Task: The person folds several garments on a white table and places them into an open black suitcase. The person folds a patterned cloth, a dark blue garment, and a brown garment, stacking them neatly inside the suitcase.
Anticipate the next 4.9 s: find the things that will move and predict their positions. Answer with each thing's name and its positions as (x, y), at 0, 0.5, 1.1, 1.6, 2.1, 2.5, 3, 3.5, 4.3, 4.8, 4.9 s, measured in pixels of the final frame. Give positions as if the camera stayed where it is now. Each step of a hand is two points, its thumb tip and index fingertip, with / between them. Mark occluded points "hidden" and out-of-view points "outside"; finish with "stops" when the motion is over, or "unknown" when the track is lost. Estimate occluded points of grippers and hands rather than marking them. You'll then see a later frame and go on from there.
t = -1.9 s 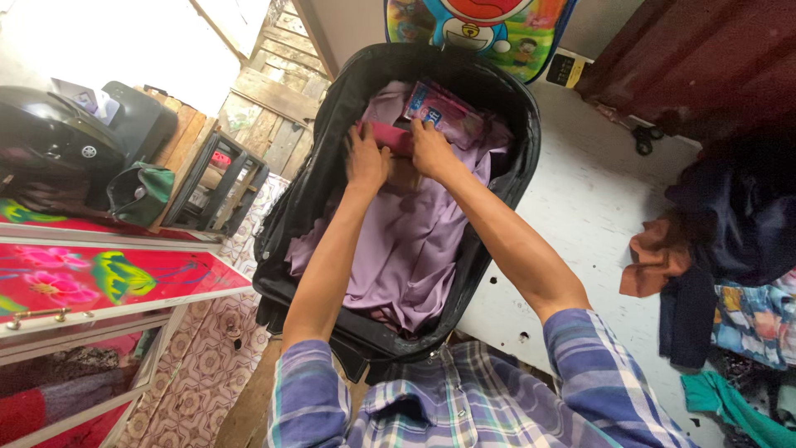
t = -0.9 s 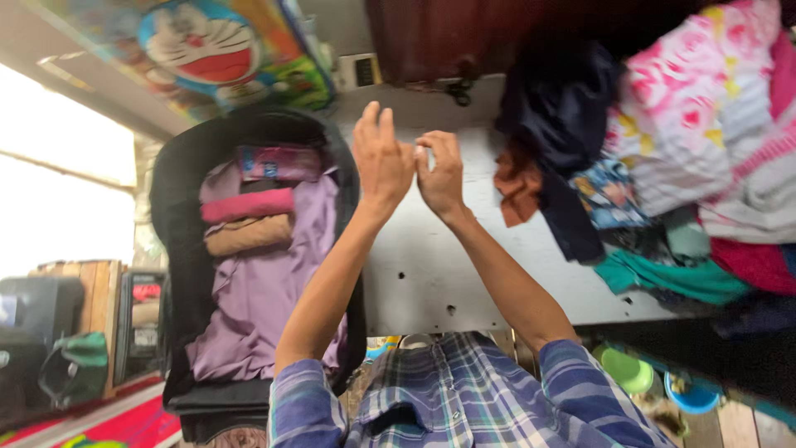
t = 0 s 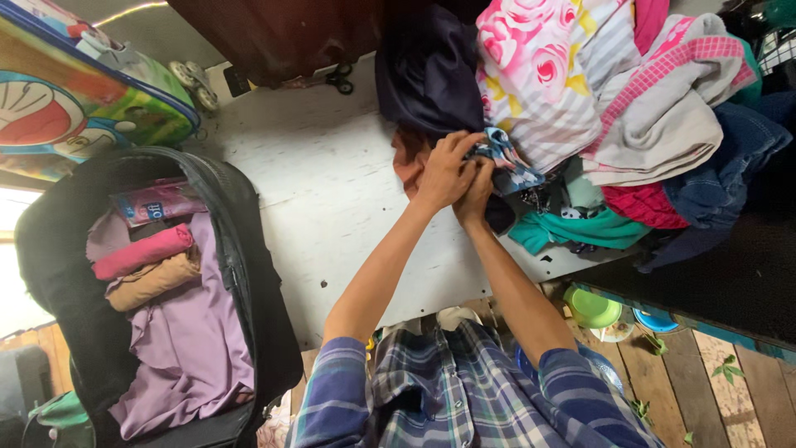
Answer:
blue patterned cloth: (507, 159) (499, 154) (416, 151) (347, 187) (341, 180) (307, 145) (316, 160) (314, 165) (319, 171) stops
left hand: (470, 163)/(477, 136) (469, 158)/(467, 140) (343, 167)/(342, 164) (288, 201)/(277, 199) (315, 191)/(290, 181) (320, 194)/(312, 172) (336, 230)/(334, 206) (345, 237)/(337, 217) (354, 246)/(352, 238) (337, 246)/(343, 233) (339, 248)/(347, 241)
right hand: (463, 163)/(472, 158) (459, 163)/(479, 152) (383, 171)/(390, 171) (366, 185)/(383, 174) (357, 194)/(371, 169) (329, 176)/(317, 175) (355, 192)/(358, 182) (347, 225)/(350, 211) (360, 241)/(355, 228) (359, 235)/(360, 225) (361, 232)/(362, 228)

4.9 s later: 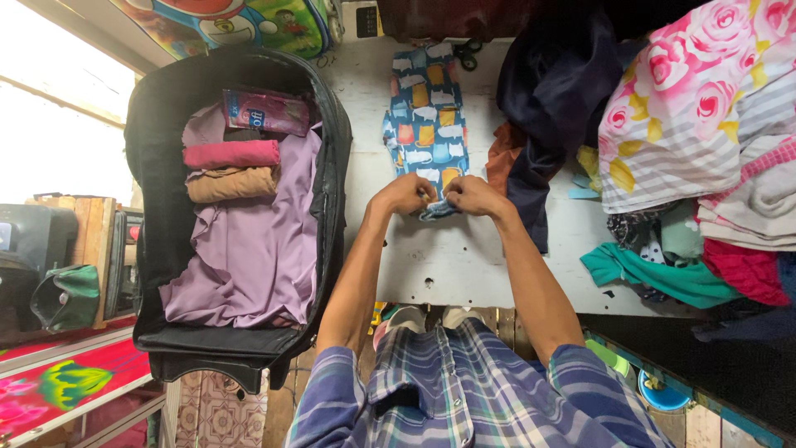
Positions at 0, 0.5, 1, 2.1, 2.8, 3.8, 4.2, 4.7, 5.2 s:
blue patterned cloth: (427, 128) (430, 133) (430, 136) (431, 143) (430, 138) (423, 122) (427, 131) (432, 143) (422, 162)
left hand: (424, 203)/(432, 199) (430, 195)/(429, 196) (426, 163)/(427, 165) (410, 50)/(409, 44) (403, 33)/outside (449, 205)/(433, 177) (444, 235)/(442, 208) (439, 237)/(441, 223) (427, 258)/(426, 236)
right hand: (448, 196)/(448, 194) (449, 182)/(449, 180) (443, 184)/(444, 178) (431, 73)/(433, 52) (435, 67)/(433, 56) (434, 150)/(433, 136) (440, 173)/(441, 165) (450, 216)/(449, 210) (447, 254)/(443, 238)

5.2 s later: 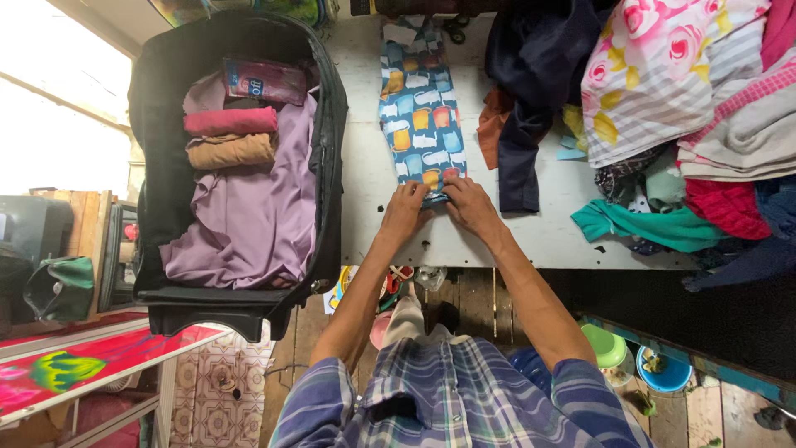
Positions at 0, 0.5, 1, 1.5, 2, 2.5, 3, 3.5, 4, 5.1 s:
blue patterned cloth: (420, 115) (425, 120) (427, 124) (423, 121) (427, 122) (423, 117) (428, 114) (427, 110) (424, 101) (424, 99)
left hand: (429, 212)/(427, 189) (421, 204)/(426, 190) (428, 211)/(428, 200) (424, 191)/(419, 183) (433, 196)/(430, 187) (428, 184)/(422, 179) (430, 180)/(425, 175) (426, 167)/(422, 162) (431, 159)/(424, 157) (425, 149)/(422, 147)
right hand: (448, 207)/(444, 190) (455, 207)/(444, 190) (450, 194)/(450, 187) (445, 197)/(448, 187) (444, 185)/(454, 179) (443, 192)/(445, 177) (441, 169)/(447, 163) (436, 173)/(443, 161) (434, 152)/(442, 146) (431, 147)/(437, 136)

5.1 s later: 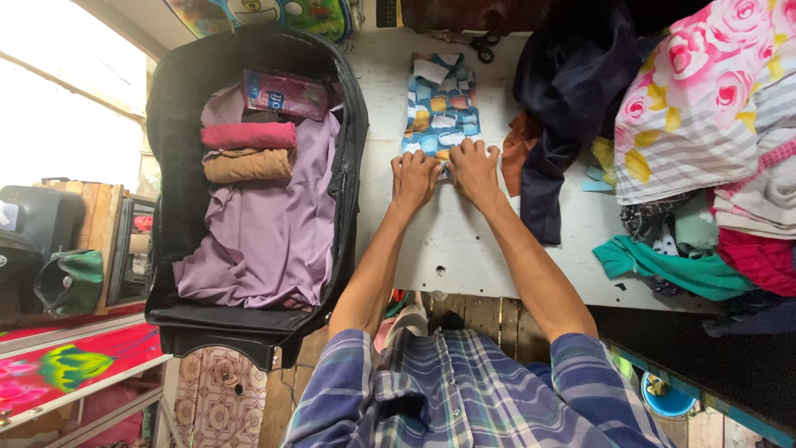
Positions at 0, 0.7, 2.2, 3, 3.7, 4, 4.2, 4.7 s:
blue patterned cloth: (443, 117) (442, 114) (443, 92) (440, 84) (448, 87) (447, 98) (449, 106) (449, 114)
left hand: (441, 168)/(438, 166) (438, 167)/(434, 154) (442, 122)/(436, 123) (439, 109)/(435, 98) (434, 75)/(418, 32) (429, 68)/(427, 48) (432, 59)/(429, 45) (434, 84)/(439, 77)
right hand: (447, 165)/(454, 155) (450, 158)/(457, 158) (450, 129)/(458, 119) (458, 93)/(473, 82) (468, 69)/(472, 64) (462, 63)/(463, 55) (466, 55)/(464, 53) (469, 60)/(467, 57)

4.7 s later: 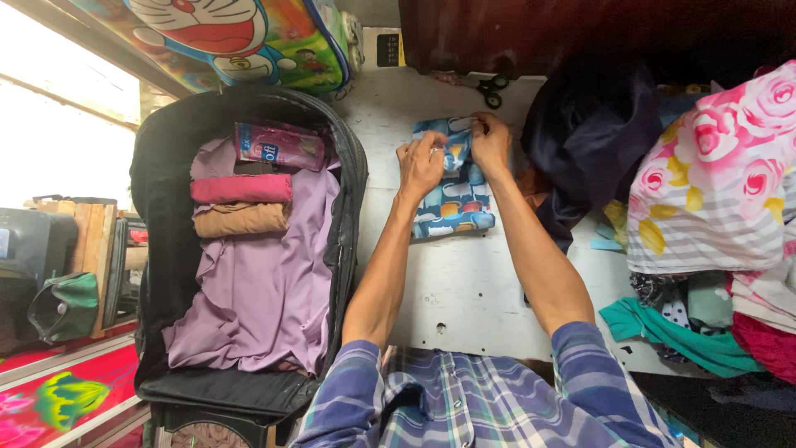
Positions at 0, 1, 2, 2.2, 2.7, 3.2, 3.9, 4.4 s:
left hand: (438, 151)/(443, 143) (429, 141)/(422, 141) (427, 126)/(422, 135) (427, 135)/(423, 130) (434, 134)/(413, 100) (430, 132)/(423, 94) (438, 183)/(416, 161) (430, 156)/(427, 139)
right hand: (477, 121)/(475, 115) (478, 120)/(476, 115) (482, 121)/(477, 124) (472, 117)/(475, 125) (467, 139)/(462, 115) (458, 125)/(457, 116) (459, 154)/(481, 148) (457, 140)/(466, 136)

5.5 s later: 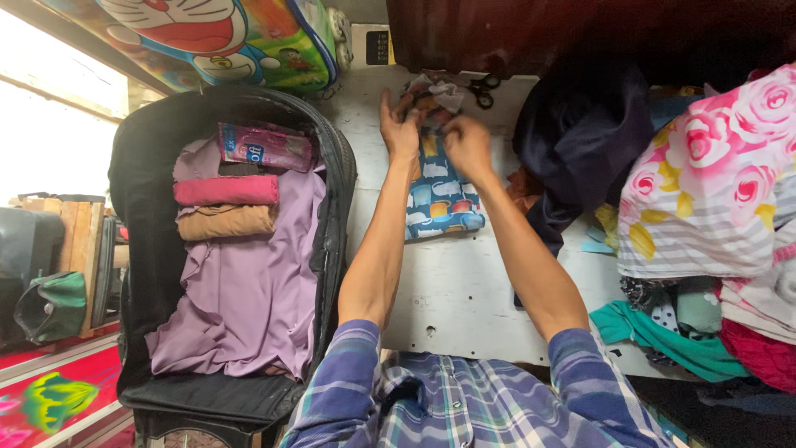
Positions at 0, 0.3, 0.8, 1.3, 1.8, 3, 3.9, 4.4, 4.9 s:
blue patterned cloth: (439, 168) (439, 164) (443, 189) (448, 205) (451, 202) (448, 183) (443, 187) (450, 183) (447, 176)
left hand: (417, 111)/(389, 89) (432, 165)/(432, 153) (442, 261)/(444, 252) (445, 285)/(447, 269) (447, 254)/(443, 247) (443, 240)/(441, 222) (441, 242)/(439, 222) (444, 221)/(445, 204) (452, 213)/(445, 168)
right hand: (455, 129)/(451, 118) (455, 143)/(448, 119) (457, 268)/(459, 247) (457, 268)/(462, 259) (459, 262)/(458, 246) (453, 227)/(457, 219) (453, 228)/(458, 210) (455, 221)/(466, 208) (458, 157)/(469, 145)

